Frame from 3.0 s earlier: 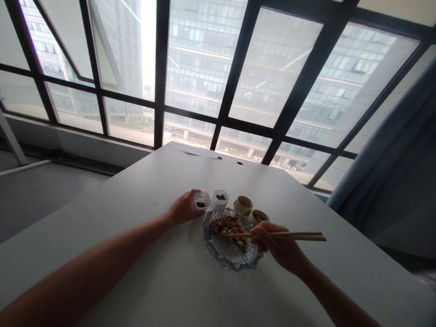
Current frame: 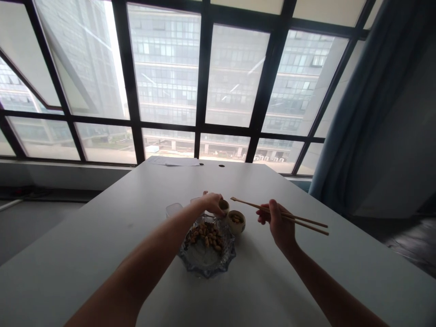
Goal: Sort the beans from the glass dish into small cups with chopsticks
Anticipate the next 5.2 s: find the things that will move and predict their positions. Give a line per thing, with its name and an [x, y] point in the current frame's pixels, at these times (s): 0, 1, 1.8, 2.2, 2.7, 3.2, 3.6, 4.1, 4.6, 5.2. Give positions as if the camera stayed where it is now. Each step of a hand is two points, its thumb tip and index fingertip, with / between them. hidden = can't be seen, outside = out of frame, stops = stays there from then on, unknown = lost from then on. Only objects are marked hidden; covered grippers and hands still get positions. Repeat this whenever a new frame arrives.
pair of wooden chopsticks: [281, 214] [245, 218] [254, 232] [255, 233] [260, 220] [259, 228] [263, 228] [258, 230] [258, 228] [257, 217]
left hand: [225, 217]/[223, 202] [222, 213]/[220, 196] [178, 208]/[177, 202] [178, 209]/[177, 203] [178, 209]/[177, 203] [182, 215]/[177, 203] [181, 219]/[178, 201] [180, 218]/[177, 200] [184, 211]/[180, 194] [200, 212]/[202, 192]
right hand: [270, 199]/[262, 207] [227, 214]/[236, 232] [231, 227]/[241, 246] [232, 226]/[239, 244] [250, 207]/[247, 221] [255, 212]/[251, 224] [257, 214]/[249, 224] [255, 216]/[247, 227] [255, 216]/[247, 226] [248, 204]/[240, 211]

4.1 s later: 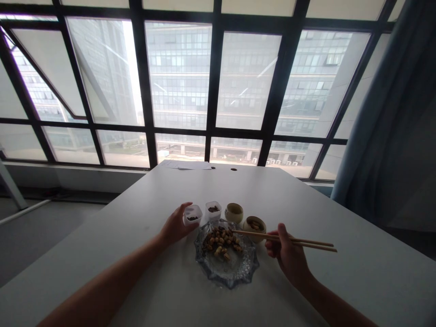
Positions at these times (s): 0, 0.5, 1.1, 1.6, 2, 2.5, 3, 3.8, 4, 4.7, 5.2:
pair of wooden chopsticks: [283, 239] [283, 237] [283, 224] [269, 230] [266, 225] [262, 242] [256, 240] [268, 232] [269, 233] [273, 233] [274, 233]
left hand: [196, 222]/[193, 204] [201, 215]/[196, 197] [216, 216]/[219, 196] [215, 215]/[214, 197] [204, 211]/[200, 200] [197, 216]/[192, 205] [197, 217]/[192, 206] [197, 217]/[193, 206] [197, 217]/[193, 206] [197, 217]/[193, 206] [198, 226]/[190, 204]
right hand: [280, 224]/[269, 235] [280, 223]/[269, 234] [272, 209]/[261, 217] [252, 219]/[251, 237] [251, 215]/[249, 227] [239, 236]/[245, 254] [232, 236]/[240, 254] [263, 218]/[260, 230] [262, 219]/[260, 231] [266, 217]/[262, 229] [267, 217]/[263, 229]

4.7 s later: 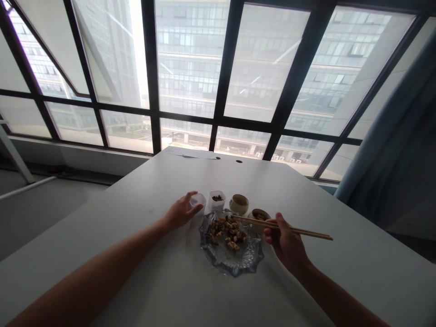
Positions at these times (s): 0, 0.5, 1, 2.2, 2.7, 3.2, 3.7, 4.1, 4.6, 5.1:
pair of wooden chopsticks: [281, 227] [282, 227] [282, 227] [267, 246] [268, 212] [264, 211] [260, 212] [258, 215] [256, 213] [263, 214]
right hand: [275, 211]/[269, 222] [277, 211]/[270, 222] [276, 212]/[268, 223] [248, 232]/[247, 255] [254, 202]/[255, 216] [251, 202]/[251, 215] [248, 203]/[251, 218] [243, 207]/[248, 220] [245, 205]/[249, 220] [249, 204]/[251, 219]

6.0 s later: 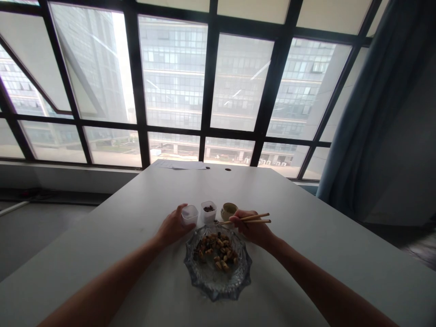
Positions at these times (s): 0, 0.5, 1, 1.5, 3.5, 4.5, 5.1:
pair of wooden chopsticks: [244, 220] [241, 216] [259, 214] [267, 210] [243, 215] [256, 229] [264, 237]
left hand: [192, 224]/[188, 206] [192, 224]/[188, 206] [192, 223]/[188, 205] [196, 215]/[188, 196] [191, 213]/[186, 204] [192, 217]/[186, 203] [193, 217]/[187, 204]
right hand: [229, 216]/[237, 228] [227, 212]/[235, 224] [250, 203]/[247, 214] [257, 197]/[252, 208] [231, 208]/[236, 221] [240, 222]/[243, 236] [258, 224]/[252, 235]

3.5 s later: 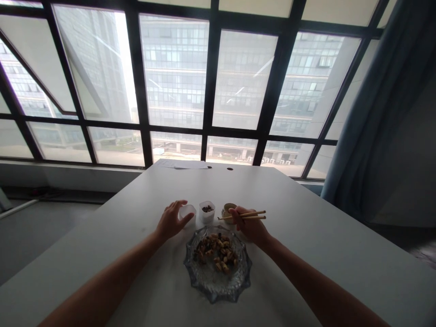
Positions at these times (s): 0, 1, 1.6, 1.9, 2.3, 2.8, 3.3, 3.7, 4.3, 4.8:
pair of wooden chopsticks: [243, 216] [256, 231] [265, 239] [265, 240] [264, 241] [246, 217] [244, 219] [256, 229] [252, 238] [250, 234]
left hand: [192, 213]/[187, 204] [192, 218]/[187, 204] [193, 218]/[188, 205] [193, 218]/[187, 204] [190, 222]/[188, 202] stops
right hand: [231, 209]/[236, 222] [240, 224]/[243, 238] [259, 226]/[252, 237] [259, 226]/[252, 237] [259, 226]/[252, 237] [234, 206]/[229, 216] [228, 211]/[229, 227] [235, 220]/[237, 233] [231, 234]/[237, 244] [231, 226]/[236, 237]

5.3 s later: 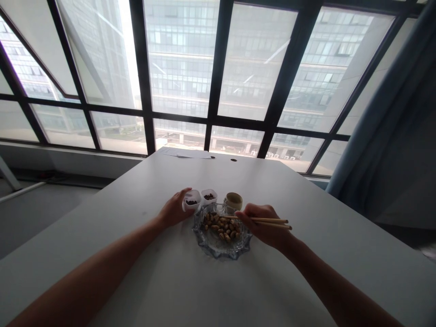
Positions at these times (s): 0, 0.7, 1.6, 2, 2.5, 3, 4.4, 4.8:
pair of wooden chopsticks: [255, 220] [264, 215] [261, 218] [268, 201] [269, 219] [270, 216] [270, 214] [272, 210]
translucent plastic cup of reddish beans: [209, 198] [209, 198] [209, 198] [209, 198] [209, 198] [209, 198] [212, 195] [215, 189]
small dark bean: hidden hidden hidden [222, 209] [223, 207] [224, 206] [226, 205] [224, 185]
left hand: [193, 210]/[192, 189] [193, 210]/[192, 190] [194, 210]/[192, 190] [194, 210]/[192, 190] [193, 209]/[190, 190] [193, 209]/[190, 189] [216, 200]/[212, 185] [213, 198]/[218, 180]
right hand: [237, 212]/[250, 224] [247, 204]/[255, 221] [239, 216]/[248, 228] [260, 187]/[259, 201] [247, 211]/[255, 223] [249, 208]/[254, 220] [249, 206]/[256, 219] [254, 196]/[253, 205]

